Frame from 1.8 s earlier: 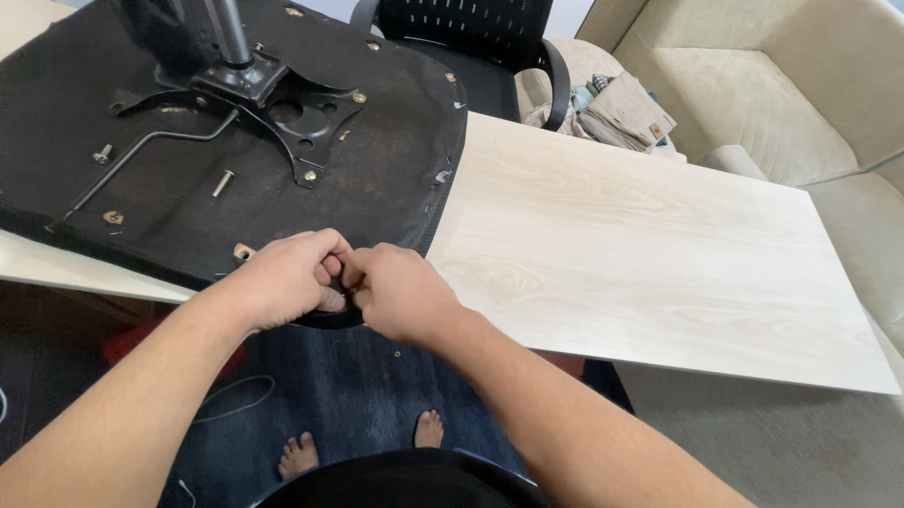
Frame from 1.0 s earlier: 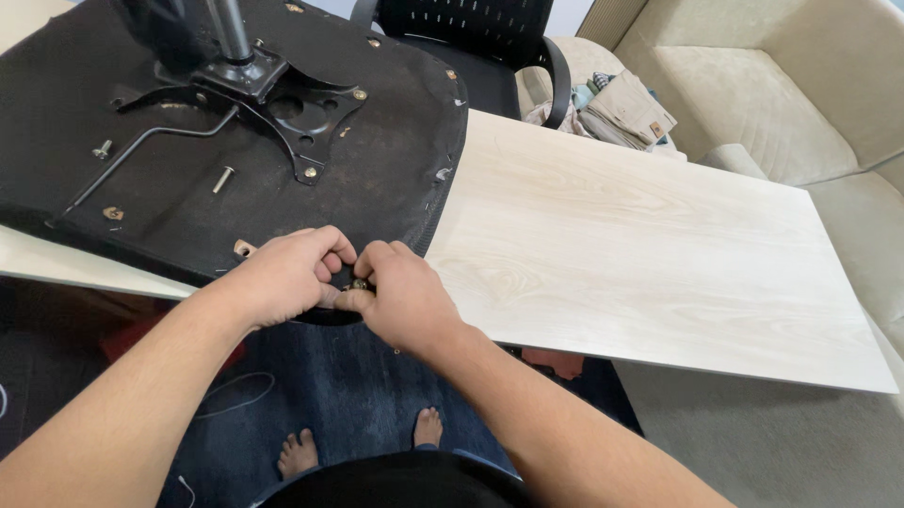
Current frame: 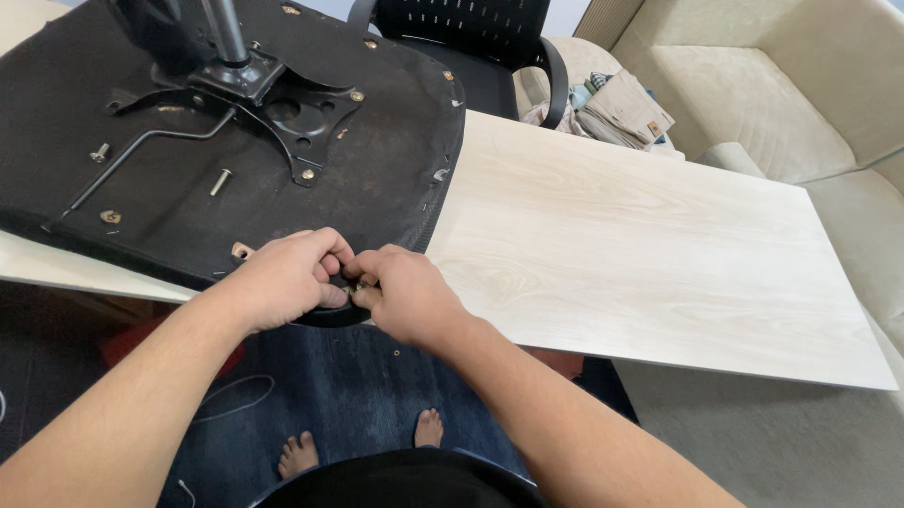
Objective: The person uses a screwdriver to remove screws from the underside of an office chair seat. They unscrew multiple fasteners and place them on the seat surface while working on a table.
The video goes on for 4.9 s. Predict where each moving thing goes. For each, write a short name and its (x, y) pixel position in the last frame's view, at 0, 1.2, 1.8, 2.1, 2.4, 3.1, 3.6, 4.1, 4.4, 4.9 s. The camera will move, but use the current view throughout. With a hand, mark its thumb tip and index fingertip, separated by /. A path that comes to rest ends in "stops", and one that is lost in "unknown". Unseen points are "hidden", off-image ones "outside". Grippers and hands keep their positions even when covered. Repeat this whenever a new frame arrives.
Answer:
black office chair seat with metal mechanism: (230, 140) (230, 140) (230, 140) (230, 140) (230, 140) (230, 139) (238, 141) (218, 141) (203, 126) (220, 144)
black-handled screwdriver: hidden (423, 355) (414, 358) (412, 363) (411, 359) (458, 323) (453, 337) (388, 401) (374, 403) (488, 275)
short brass screw with pronged nut: (353, 288) (360, 265) (323, 240) (307, 230) (290, 218) (178, 176) stops
left hand: (347, 303)/(348, 269) (352, 271)/(357, 268) (349, 271)/(364, 261) (355, 281)/(359, 261) (299, 228)/(290, 217) (221, 241)/(88, 242) (212, 249)/(84, 238) (132, 230)/(76, 196) (83, 206)/(38, 178) (145, 236)/(47, 226)
right hand: (358, 297)/(348, 274) (354, 277)/(356, 265) (343, 274)/(354, 273) (345, 259)/(347, 264) (348, 249)/(342, 249) (391, 221)/(436, 223) (392, 234)/(405, 259) (322, 277)/(346, 307) (301, 280)/(338, 298) (440, 180)/(474, 172)

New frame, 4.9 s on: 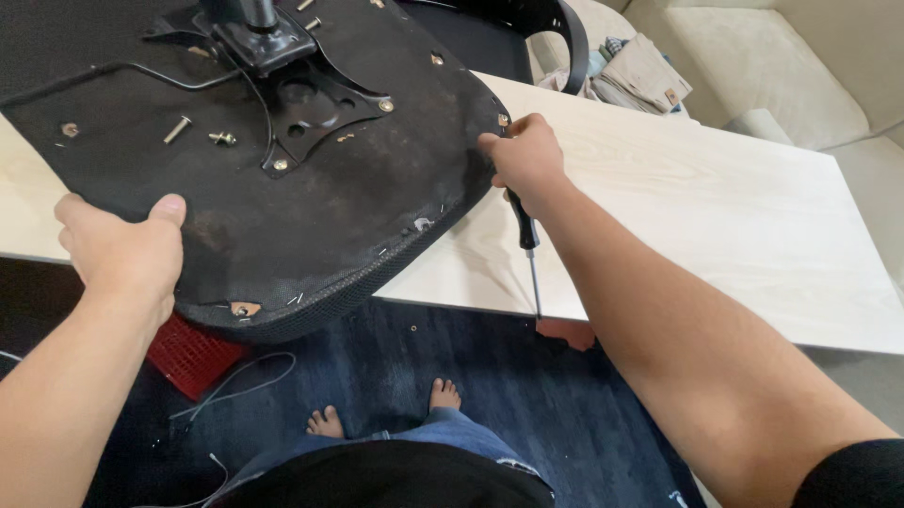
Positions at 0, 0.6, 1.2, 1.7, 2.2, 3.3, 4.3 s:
black office chair seat with metal mechanism: (250, 106) (249, 109) (258, 123) (270, 131) (261, 145) stops
black-handled screwdriver: (528, 240) (537, 227) (533, 269) (541, 299) (354, 172) (212, 128) (208, 155)
brass round-head screw: (280, 165) (280, 165) (280, 165) (280, 165) (280, 165) (165, 184) (207, 195)
left hand: (178, 208)/(71, 200) (156, 211)/(59, 202) (134, 210)/(47, 198) (137, 202)/(66, 156) (238, 207)/(226, 164) (254, 196)/(248, 188) (257, 198)/(247, 195)
right hand: (481, 142)/(512, 133) (482, 140)/(493, 143) (485, 171)/(500, 176) (498, 202)/(520, 186) outside outside (170, 83)/(153, 42)

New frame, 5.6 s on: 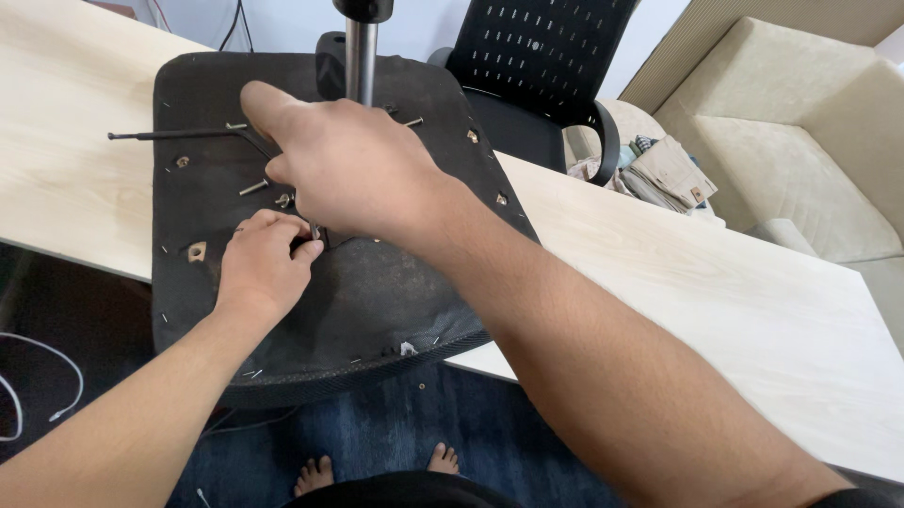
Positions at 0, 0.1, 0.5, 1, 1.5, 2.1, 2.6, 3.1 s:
black-handled screwdriver: (309, 212) (310, 214) (311, 197) (314, 192) (311, 206) (311, 215) (310, 211) (295, 185)
left hand: (314, 244)/(308, 240) (315, 245)/(309, 241) (315, 243)/(306, 238) (316, 242)/(308, 238) (314, 242)/(306, 238) (314, 245)/(304, 240) (329, 218)/(318, 219) (324, 172)/(303, 156)
right hand: (278, 161)/(277, 130) (278, 172)/(273, 143) (252, 134)/(290, 113) (312, 162)/(296, 147) (273, 147)/(279, 109) (284, 181)/(282, 128) (263, 147)/(282, 114) (270, 137)/(286, 118)

